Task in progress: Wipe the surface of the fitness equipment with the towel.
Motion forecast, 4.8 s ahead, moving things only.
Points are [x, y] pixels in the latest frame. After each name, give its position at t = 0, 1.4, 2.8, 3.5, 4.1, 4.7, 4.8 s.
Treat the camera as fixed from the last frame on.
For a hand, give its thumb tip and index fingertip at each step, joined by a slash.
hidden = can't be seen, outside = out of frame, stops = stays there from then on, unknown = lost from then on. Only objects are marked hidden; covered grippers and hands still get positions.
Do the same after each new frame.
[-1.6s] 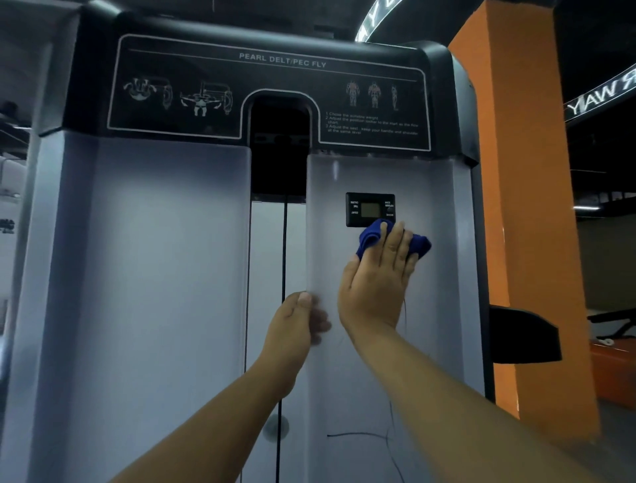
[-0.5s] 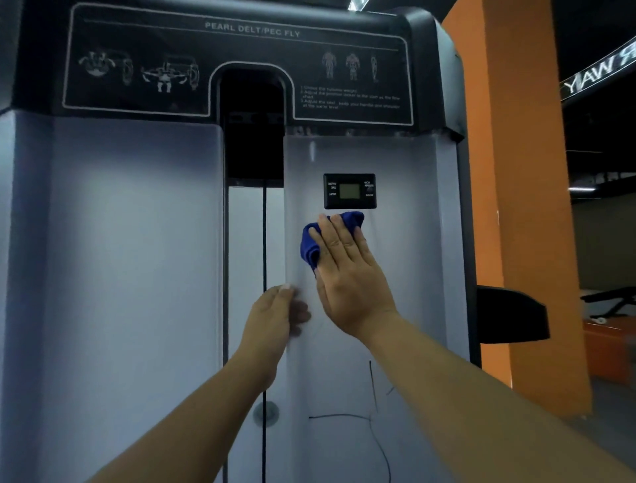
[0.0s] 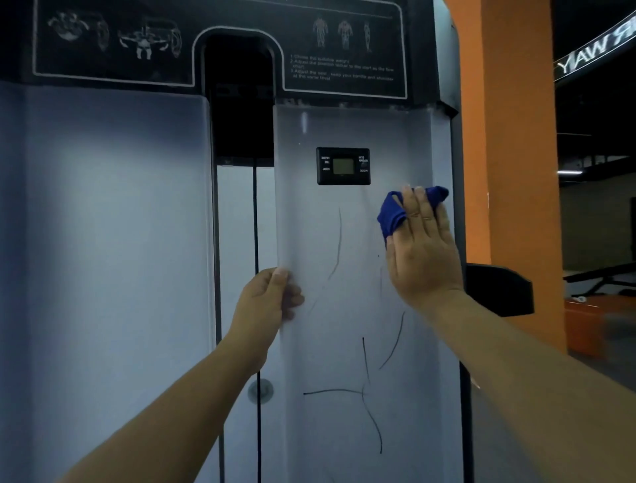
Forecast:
blue towel: [410, 208] [344, 236] [375, 269] [435, 288] [436, 321] [367, 323] [347, 326]
left hand: [279, 270]/[295, 279] [253, 277]/[290, 290] [281, 297]/[293, 309] [291, 316]/[295, 319] [292, 343]/[297, 352] [286, 347]/[297, 354] [279, 349]/[296, 361]
right hand: [395, 234]/[403, 195] [315, 256]/[334, 223] [364, 297]/[364, 257] [424, 302]/[437, 274] [412, 342]/[425, 307] [336, 345]/[354, 310] [318, 349]/[333, 311]

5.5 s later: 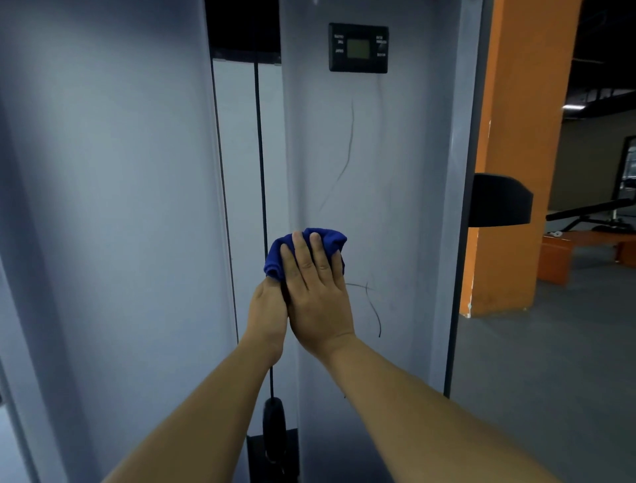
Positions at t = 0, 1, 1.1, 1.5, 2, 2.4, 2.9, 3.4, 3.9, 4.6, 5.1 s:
blue towel: [305, 253] [429, 262] [436, 263] [454, 294] [433, 309] [400, 299] [331, 299] [328, 332] [410, 315] [441, 334] [379, 332]
left hand: [278, 273]/[302, 277] [286, 277]/[302, 286] [289, 278]/[303, 288] [290, 281]/[306, 293] [293, 315]/[306, 324] [294, 314]/[307, 325] [267, 309]/[303, 314] [265, 311]/[297, 314] [268, 312]/[303, 317] [273, 327]/[306, 334] [274, 325]/[305, 333]
right hand: [292, 278]/[290, 243] [413, 286]/[418, 250] [417, 283]/[428, 250] [446, 298]/[435, 300] [401, 312]/[429, 292] [364, 310]/[392, 281] [298, 319]/[320, 284] [315, 356]/[317, 322] [400, 338]/[401, 302] [414, 339]/[431, 319] [355, 356]/[362, 318]

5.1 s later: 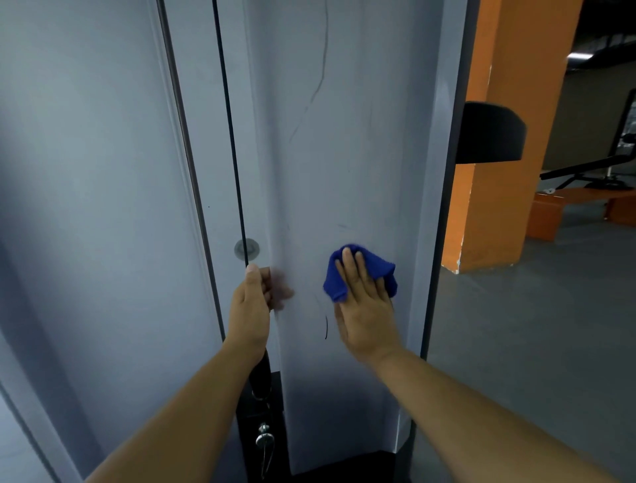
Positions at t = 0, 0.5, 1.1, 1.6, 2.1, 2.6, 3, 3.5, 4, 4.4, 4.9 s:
blue towel: [359, 272] [383, 284] [364, 268] [301, 316] [395, 303] [425, 311] [418, 342] [370, 347] [302, 354] [311, 368] [362, 365]
left hand: [250, 267]/[283, 275] [251, 267]/[283, 276] [254, 271]/[286, 279] [246, 283]/[278, 290] [247, 284]/[282, 294] [248, 287]/[281, 298] [255, 305]/[284, 314] [258, 328]/[286, 334] [252, 324]/[282, 329] [255, 330]/[281, 329] [259, 351]/[283, 350]
right hand: [335, 297]/[340, 257] [365, 307]/[364, 268] [340, 285]/[345, 247] [279, 343]/[275, 304] [384, 330]/[378, 293] [404, 316]/[408, 309] [398, 343]/[408, 340] [321, 346]/[362, 326] [267, 387]/[276, 343] [285, 410]/[284, 366] [351, 391]/[344, 359]

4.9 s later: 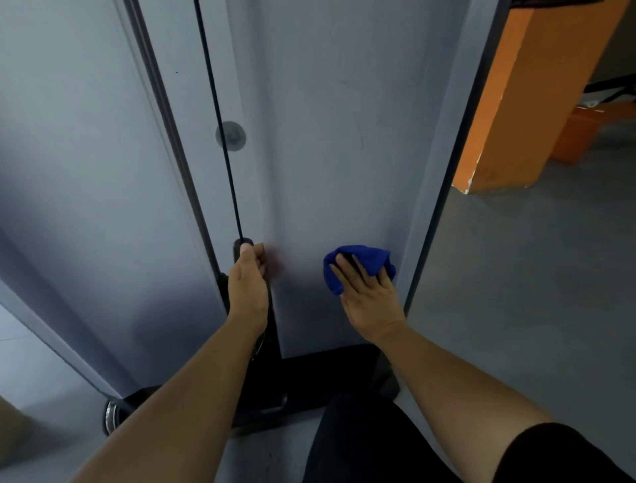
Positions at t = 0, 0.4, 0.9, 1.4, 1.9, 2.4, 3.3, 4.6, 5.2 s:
blue towel: [358, 267] [408, 262] [409, 298] [362, 318] [305, 313] [292, 318] [372, 334] [297, 324] [377, 159]
left hand: [246, 245]/[274, 247] [257, 256]/[278, 267] [262, 260]/[280, 265] [256, 261]/[283, 260] [254, 260]/[278, 258] [260, 269]/[281, 262] [263, 285]/[285, 293] [262, 290]/[287, 291] [264, 263]/[282, 279]
right hand: [344, 292]/[339, 259] [382, 284]/[401, 250] [383, 295]/[398, 292] [348, 281]/[353, 302] [305, 273]/[283, 289] [334, 293]/[294, 299] [410, 324]/[393, 339] [305, 308]/[295, 307] [389, 156]/[406, 141]

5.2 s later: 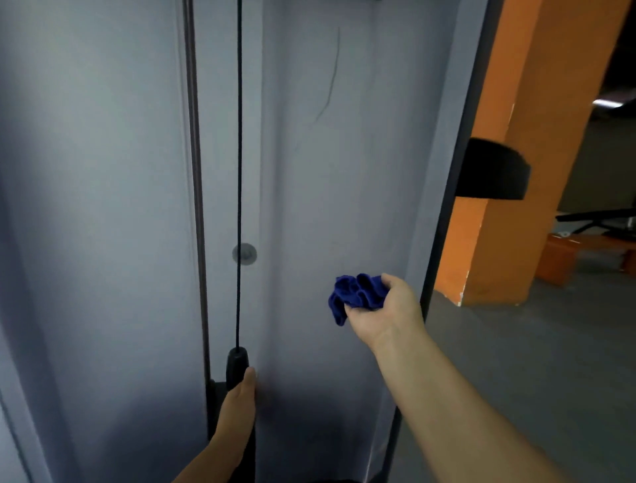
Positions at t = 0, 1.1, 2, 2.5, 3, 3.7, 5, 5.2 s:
blue towel: [358, 295] [422, 232] [433, 212] [471, 48] outside outside outside outside
left hand: [253, 370]/[268, 389] [316, 246]/[282, 191] [381, 154]/[380, 97] [363, 89]/[361, 30] [382, 30]/outside outside outside outside
right hand: [367, 293]/[380, 284] [401, 241]/[436, 203] [417, 209]/[430, 193] [462, 36]/[454, 50] outside outside outside outside

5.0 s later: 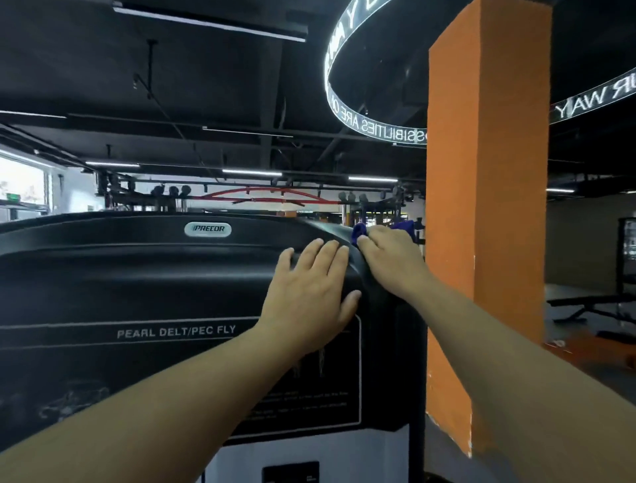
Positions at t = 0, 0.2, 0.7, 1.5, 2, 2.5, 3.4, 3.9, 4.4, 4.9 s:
blue towel: [382, 233] [373, 224] [348, 214] [253, 203] [201, 222] [224, 222] [35, 231] [2, 250] [120, 236] [210, 246]
left hand: [356, 291]/[339, 250] [351, 265]/[334, 248] [293, 234]/[277, 227] [194, 222]/[187, 201] [177, 221]/[169, 193] [242, 226]/[227, 214] [54, 234]/[23, 228] [5, 234]/outside [146, 238]/[145, 234] [239, 239]/[234, 252]
right hand: [364, 236]/[366, 256] [353, 229]/[359, 246] [333, 219]/[340, 237] [236, 211]/[246, 224] [187, 190]/[187, 188] [258, 211]/[263, 222] [260, 223]/[274, 214] [272, 229]/[295, 212] [296, 237]/[303, 213] [331, 222]/[327, 218]

